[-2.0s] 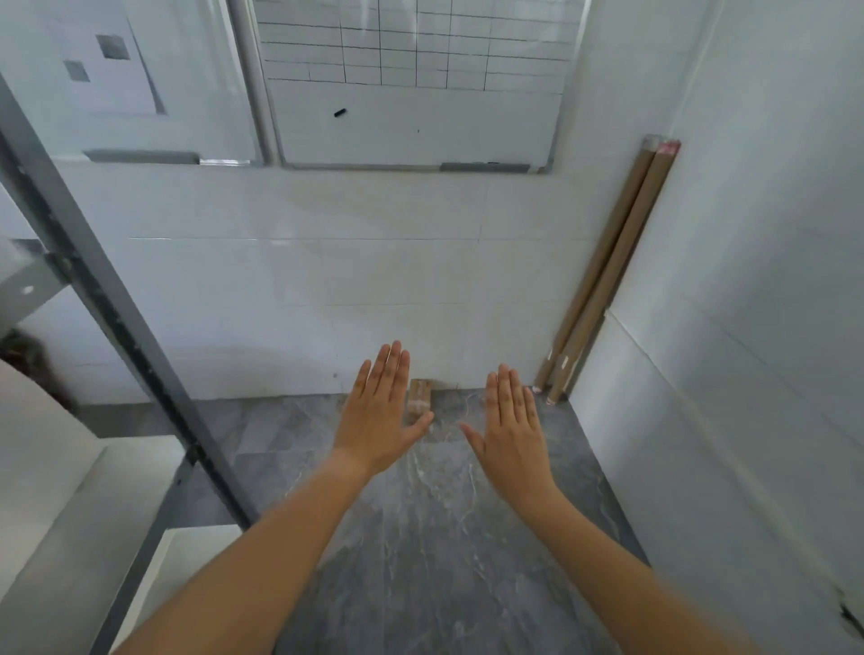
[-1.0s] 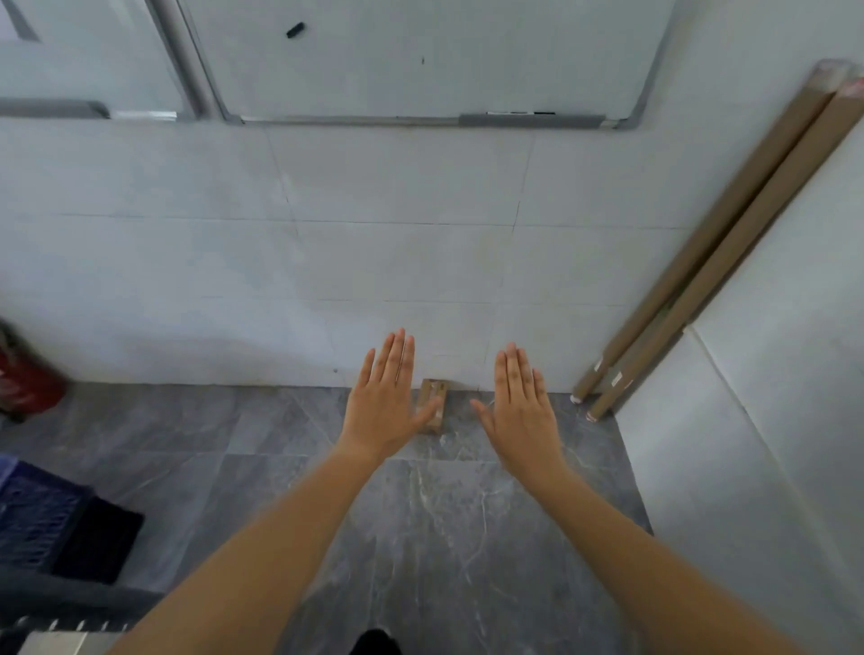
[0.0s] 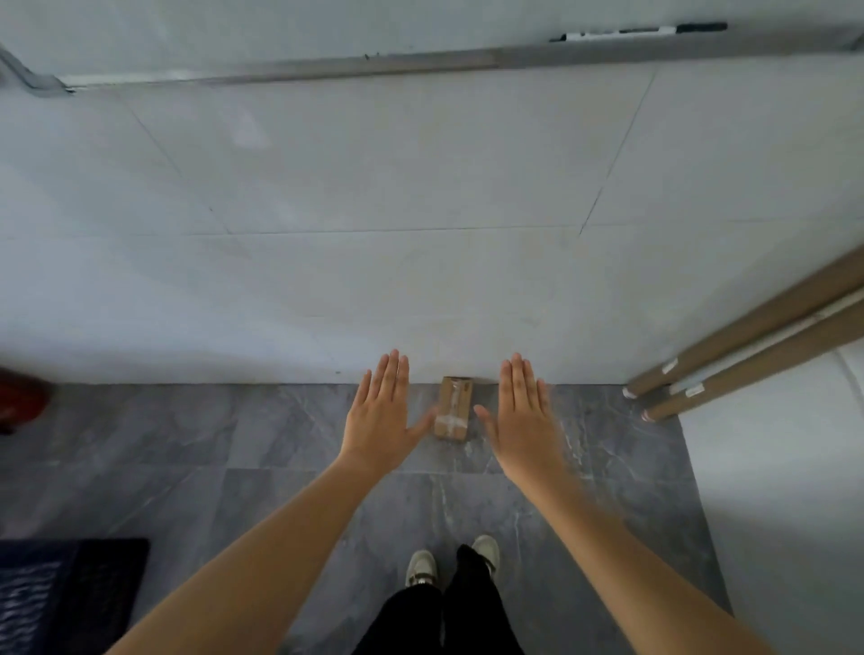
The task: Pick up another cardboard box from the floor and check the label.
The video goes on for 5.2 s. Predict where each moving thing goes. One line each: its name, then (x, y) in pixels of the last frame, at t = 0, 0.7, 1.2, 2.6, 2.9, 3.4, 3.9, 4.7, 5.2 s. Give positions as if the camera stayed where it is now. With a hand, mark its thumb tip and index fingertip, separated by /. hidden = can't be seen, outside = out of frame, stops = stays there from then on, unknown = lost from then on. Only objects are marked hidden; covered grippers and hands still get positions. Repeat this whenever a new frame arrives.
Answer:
small taped cardboard box with green 济南 note: (454, 408) (454, 408) (454, 408) (451, 390) (456, 407) (431, 306) outside hidden hidden
left hand: (435, 403)/(400, 355) (428, 404)/(435, 412) (425, 409)/(419, 408) (425, 367)/(430, 369) (425, 370)/(425, 368) (375, 241)/(386, 237) outside unknown
right hand: (479, 394)/(510, 375) (477, 408)/(490, 409) (468, 403)/(481, 406) (462, 363)/(463, 367) (473, 373)/(476, 373) (476, 252)/(462, 250) outside unknown

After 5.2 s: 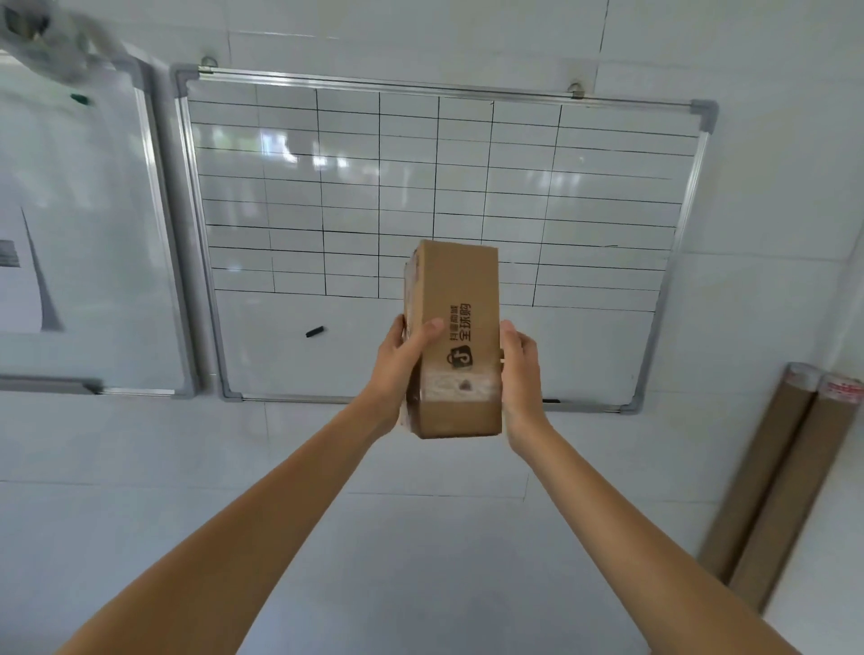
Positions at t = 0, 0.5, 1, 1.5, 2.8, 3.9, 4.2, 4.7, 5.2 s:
small taped cardboard box with green 济南 note: (455, 340) (459, 333) (458, 342) (451, 346) (443, 374) (459, 364) (441, 365) (413, 426) (454, 340)
left hand: (443, 322)/(434, 317) (441, 308)/(449, 310) (442, 323)/(424, 308) (433, 336)/(422, 314) (443, 360)/(434, 357) (394, 390)/(403, 401) (376, 367)/(393, 387) (380, 343)/(385, 361) (419, 283)/(414, 285)
right hand: (503, 319)/(493, 332) (500, 324)/(450, 326) (456, 328)/(495, 342) (463, 331)/(457, 343) (468, 381)/(465, 363) (510, 340)/(502, 349) (499, 360)/(492, 366) (426, 426)/(421, 386) (479, 337)/(447, 335)

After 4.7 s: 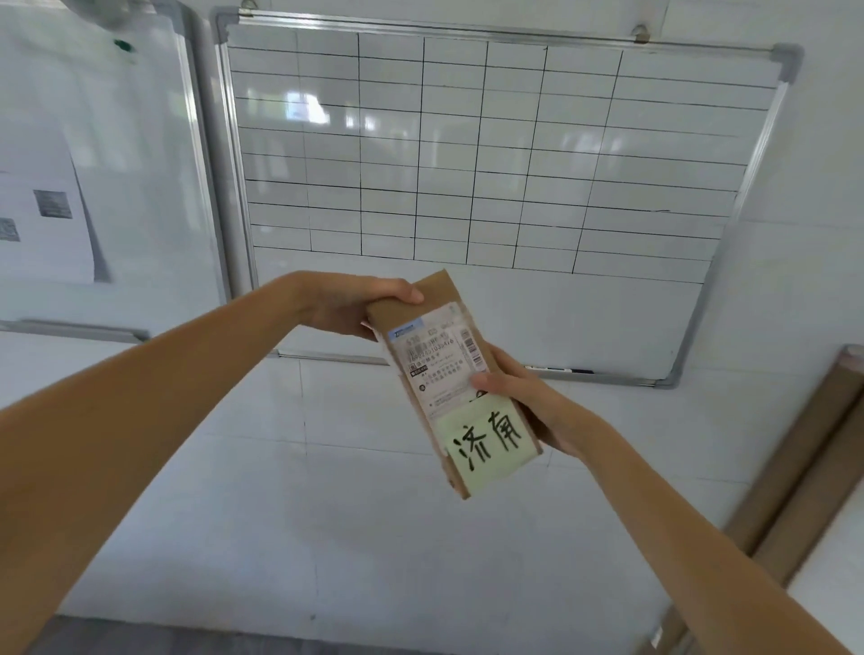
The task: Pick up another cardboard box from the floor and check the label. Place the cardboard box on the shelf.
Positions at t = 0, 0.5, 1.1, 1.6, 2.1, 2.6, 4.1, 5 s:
small taped cardboard box with green 济南 note: (454, 384) (498, 300) (483, 313) (353, 382) (258, 467) outside hidden hidden
left hand: (425, 299)/(425, 320) (466, 240)/(457, 243) (440, 271)/(488, 280) (308, 342)/(331, 333) (199, 430)/(233, 423) outside unknown
right hand: (467, 385)/(460, 346) (524, 298)/(490, 295) (517, 273)/(490, 272) (382, 339)/(344, 348) (271, 410)/(243, 431) outside unknown

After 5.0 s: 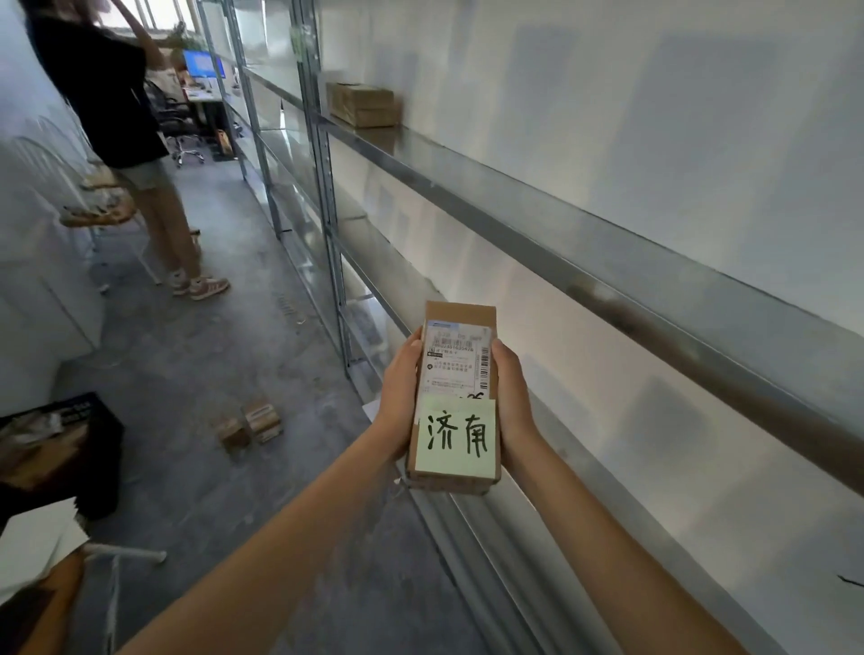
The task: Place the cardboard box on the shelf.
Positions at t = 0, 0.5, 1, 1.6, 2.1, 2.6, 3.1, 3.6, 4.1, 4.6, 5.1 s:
small taped cardboard box with green 济南 note: (456, 396) (361, 299) (321, 261) (295, 226) (257, 211) (283, 201) (303, 192) (283, 178) (275, 155) (276, 159) (299, 176)
left hand: (423, 341)/(446, 342) (330, 255)/(354, 259) (295, 218)/(309, 228) (276, 193)/(283, 197) (244, 188)/(251, 186) (273, 178)/(281, 177) (295, 164)/(306, 172) (283, 157)/(295, 161) (272, 129)/(288, 134) (269, 129)/(289, 138) (275, 156)/(294, 172)
right hand: (485, 339)/(460, 356) (381, 253)/(368, 274) (337, 224)/(326, 242) (307, 192)/(298, 209) (264, 177)/(267, 199) (287, 170)/(295, 189) (317, 172)/(320, 181) (290, 148)/(307, 169) (279, 125)/(301, 145) (281, 130)/(305, 151) (309, 161)/(333, 182)

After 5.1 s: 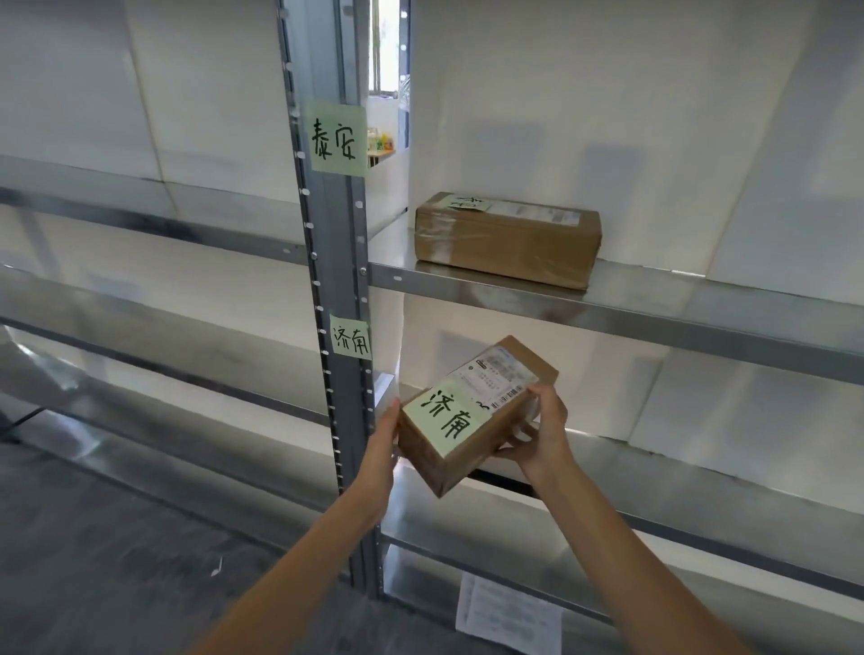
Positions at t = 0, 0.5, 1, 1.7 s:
small taped cardboard box with green 济南 note: (475, 413) (467, 398) (468, 393) (467, 402)
left hand: (395, 397)/(420, 402) (404, 367)/(402, 386) (410, 359)/(426, 374) (423, 383)/(434, 388)
right hand: (526, 384)/(526, 389) (510, 384)/(520, 403) (505, 391)/(509, 402) (502, 403)/(499, 408)

